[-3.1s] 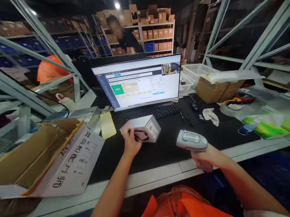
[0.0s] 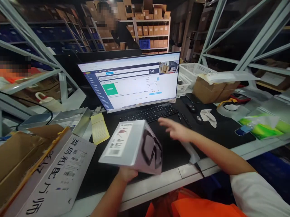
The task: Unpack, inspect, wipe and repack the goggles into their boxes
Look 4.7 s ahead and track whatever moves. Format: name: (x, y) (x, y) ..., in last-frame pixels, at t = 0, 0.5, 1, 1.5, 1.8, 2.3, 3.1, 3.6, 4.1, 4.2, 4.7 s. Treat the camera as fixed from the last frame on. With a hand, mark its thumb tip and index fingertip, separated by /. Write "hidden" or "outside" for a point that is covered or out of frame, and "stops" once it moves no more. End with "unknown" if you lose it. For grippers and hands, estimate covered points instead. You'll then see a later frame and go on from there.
yellow sticker sheet: (99, 128) (99, 128) (99, 128) (100, 127) (100, 124) (98, 120) (131, 137) (126, 138) (133, 137) stops
right hand: (170, 132)/(162, 118) (172, 180)/(175, 138) (156, 158)/(165, 125) (179, 133)/(174, 119) (181, 130)/(179, 118) (180, 128)/(177, 118) (137, 120)/(140, 123) (130, 123)/(140, 128) (135, 125)/(141, 131) (136, 124)/(141, 130) (133, 126)/(141, 132)

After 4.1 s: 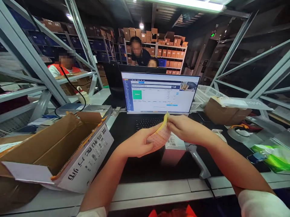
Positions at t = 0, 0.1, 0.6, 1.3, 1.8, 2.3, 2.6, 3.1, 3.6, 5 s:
yellow sticker sheet: (159, 134) (160, 134) (159, 135) (159, 132) (161, 131) (160, 129) (159, 127) (160, 124) (150, 121) (137, 114)
left hand: (153, 145)/(166, 124) (155, 145)/(166, 123) (154, 146)/(166, 125) (154, 143)/(166, 119) (156, 143)/(167, 122) (155, 140)/(164, 118) (154, 138)/(163, 117) (156, 137)/(161, 113) (148, 128)/(147, 106) (140, 122)/(137, 101)
right hand: (167, 123)/(171, 129) (168, 122)/(170, 128) (166, 123)/(171, 129) (166, 120)/(169, 127) (167, 122)/(169, 127) (166, 120)/(169, 125) (166, 118)/(169, 124) (169, 118)/(171, 123) (185, 141)/(190, 145) (180, 152)/(180, 138)

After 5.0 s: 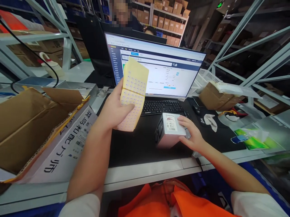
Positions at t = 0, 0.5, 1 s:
yellow sticker sheet: (132, 95) (120, 94) (109, 103)
left hand: (136, 105)/(131, 76) (123, 101)/(117, 75) (112, 103)/(95, 85)

